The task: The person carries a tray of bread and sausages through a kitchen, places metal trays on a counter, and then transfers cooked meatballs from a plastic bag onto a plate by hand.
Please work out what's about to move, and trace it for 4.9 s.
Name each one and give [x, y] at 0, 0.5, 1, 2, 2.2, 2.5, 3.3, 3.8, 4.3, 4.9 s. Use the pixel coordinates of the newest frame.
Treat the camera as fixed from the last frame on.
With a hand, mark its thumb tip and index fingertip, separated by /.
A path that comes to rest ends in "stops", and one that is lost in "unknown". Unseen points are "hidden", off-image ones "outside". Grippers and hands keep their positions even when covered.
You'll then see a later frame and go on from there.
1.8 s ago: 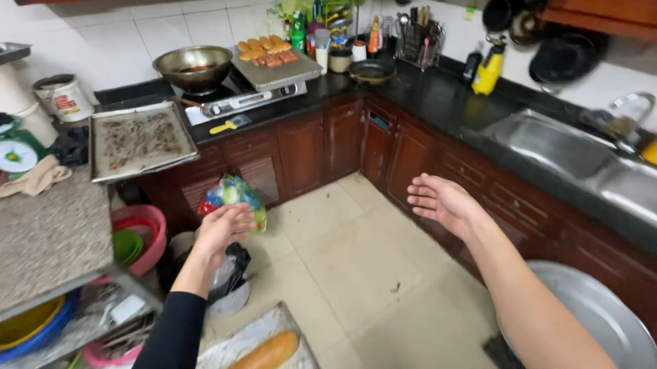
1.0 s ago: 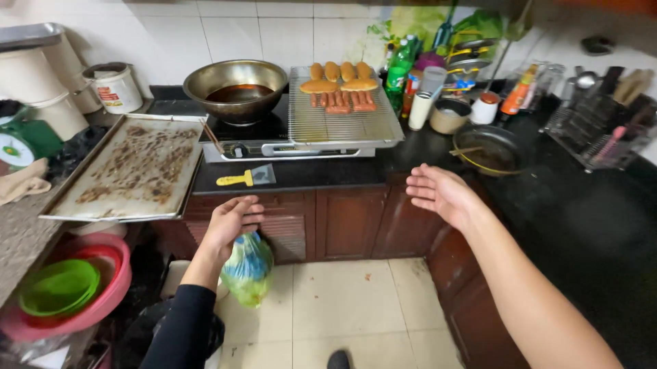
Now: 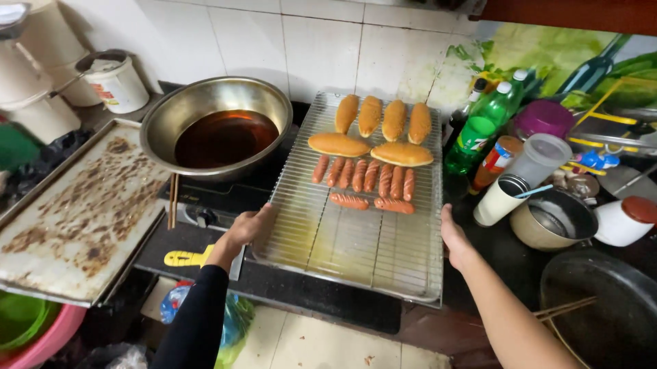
baking tray with wire rack of bread and sausages: [361, 190] [360, 192] [392, 204] [309, 210] [268, 213] [214, 233] [157, 262] [138, 266] [117, 273] [120, 266]
left hand: [267, 206]/[267, 222] [277, 204]/[279, 218] [290, 203]/[293, 220] [217, 219]/[228, 235] [180, 240]/[194, 258] [128, 291]/[144, 307] [87, 355]/[118, 362] [62, 368]/outside outside outside
right hand: [446, 205]/[426, 220] [457, 215]/[441, 234] [496, 193]/[487, 222] [402, 172]/[407, 190] [357, 168]/[355, 185] [297, 174]/[296, 190] [244, 178]/[248, 198] [226, 181]/[238, 200] [212, 180]/[230, 196] [219, 177]/[235, 196]

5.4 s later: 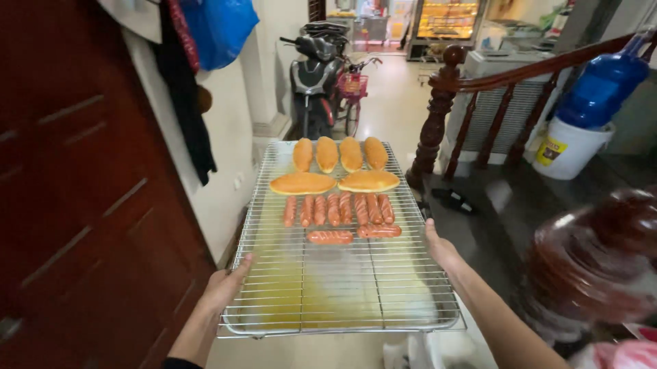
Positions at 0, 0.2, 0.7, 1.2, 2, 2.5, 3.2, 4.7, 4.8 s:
baking tray with wire rack of bread and sausages: [337, 229] [350, 215] [409, 227] [414, 225] [416, 225] [419, 225] [418, 223] [421, 216] [419, 217]
left hand: [249, 257]/[252, 275] [262, 236]/[266, 255] [314, 225]/[314, 243] [321, 220]/[321, 238] [324, 218]/[319, 233] [331, 212]/[330, 199] [334, 215]/[326, 237] [335, 209]/[319, 231] [332, 209]/[319, 232]
right hand: [429, 221]/[423, 245] [443, 214]/[436, 236] [513, 246]/[499, 268] [521, 243]/[507, 269] [526, 242]/[519, 271] [530, 239]/[521, 257] [528, 235]/[513, 262] [529, 227]/[515, 253] [527, 232]/[517, 258]

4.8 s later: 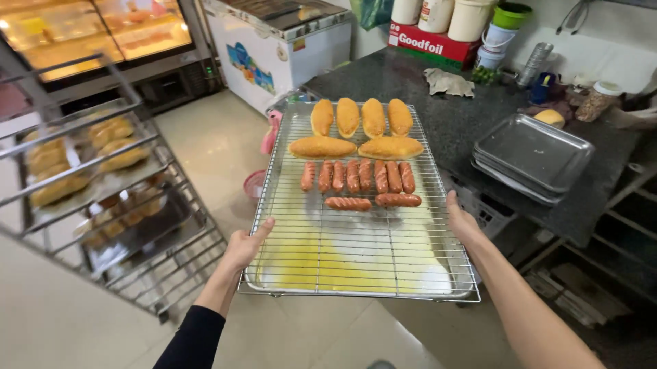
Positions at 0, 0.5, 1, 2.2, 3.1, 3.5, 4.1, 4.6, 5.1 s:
baking tray with wire rack of bread and sausages: [356, 195] [355, 165] [355, 133] [341, 101] stops
shallow steel tray: [533, 153] [533, 153] [533, 153] [533, 153] [551, 167] [554, 160] [502, 127] [488, 124] [489, 129]
shallow steel tray: hidden hidden hidden hidden hidden hidden [558, 181] [562, 166] [644, 122]
left hand: [271, 222]/[265, 247] [288, 165]/[284, 185] [297, 112]/[289, 128] [359, 45]/[358, 41] [499, 160]/[490, 160] [502, 151]/[497, 150] [461, 118]/[458, 116] [449, 117]/[445, 115] [451, 119]/[448, 117]
right hand: [451, 191]/[446, 214] [424, 147]/[417, 168] [401, 114]/[394, 137] [435, 87]/[440, 95] [624, 205]/[593, 211] [622, 186]/[598, 198] [570, 207]/[600, 217] [600, 191]/[593, 195] outside

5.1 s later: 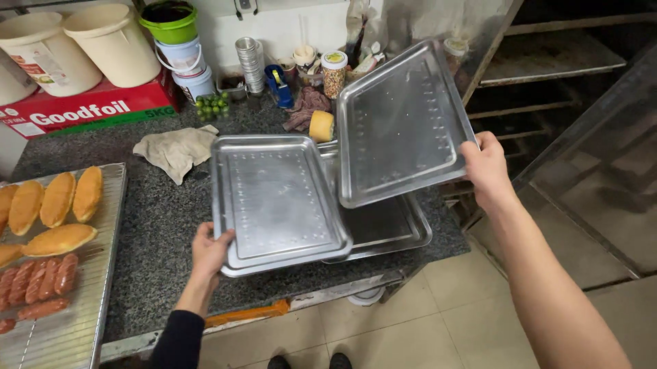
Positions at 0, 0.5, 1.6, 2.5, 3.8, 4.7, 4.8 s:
shallow steel tray: [279, 202] [358, 221] [395, 193] [395, 193] [395, 193] hidden hidden
shallow steel tray: [402, 125] [392, 142] [253, 224] [229, 227] [229, 213] stops
left hand: [232, 231]/[225, 226] [315, 220]/[308, 218] [166, 253]/[175, 248] [198, 263]/[214, 266] outside outside outside
right hand: [463, 145]/[464, 145] [463, 166]/[463, 166] [294, 175]/[292, 185] [255, 188]/[260, 189] outside outside outside

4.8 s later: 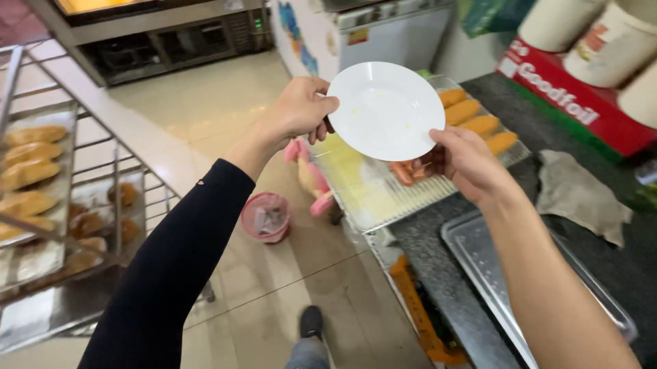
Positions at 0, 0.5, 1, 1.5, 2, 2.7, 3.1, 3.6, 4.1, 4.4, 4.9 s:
white plate: [385, 111] [227, 70] [249, 10] outside outside outside outside outside stops
left hand: [336, 101]/[340, 106] [204, 74]/[215, 77] [198, 11]/[209, 27] outside outside outside outside outside outside outside outside
right hand: [434, 131]/[417, 142] [282, 87]/[278, 98] [284, 28]/[281, 33] outside/[269, 1] outside outside outside outside outside outside outside

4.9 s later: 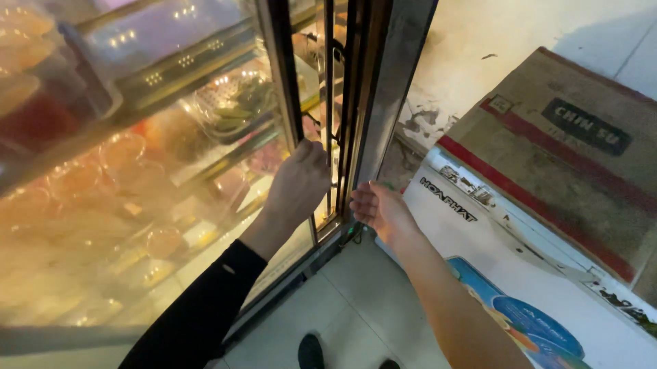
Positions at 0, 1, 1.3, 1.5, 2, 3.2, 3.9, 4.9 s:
sliding glass fridge door: [154, 174] [219, 284] [219, 284] [219, 284] [89, 279] [144, 150] [258, 122] [483, 196]
translucent plastic bag of meatballs: hidden [303, 180] [295, 194] [291, 207] [317, 242] [437, 202] [543, 212] outside
left hand: [319, 179]/[316, 170] [288, 173]/[288, 176] [279, 197]/[278, 204] [283, 218]/[284, 228] [278, 264]/[281, 277] [307, 202]/[321, 151] [359, 173]/[368, 136] outside
right hand: [374, 182]/[361, 189] [333, 218]/[325, 219] [327, 222]/[320, 225] [323, 223]/[322, 225] [347, 242]/[340, 243] [491, 229]/[464, 217] [599, 254]/[569, 236] outside

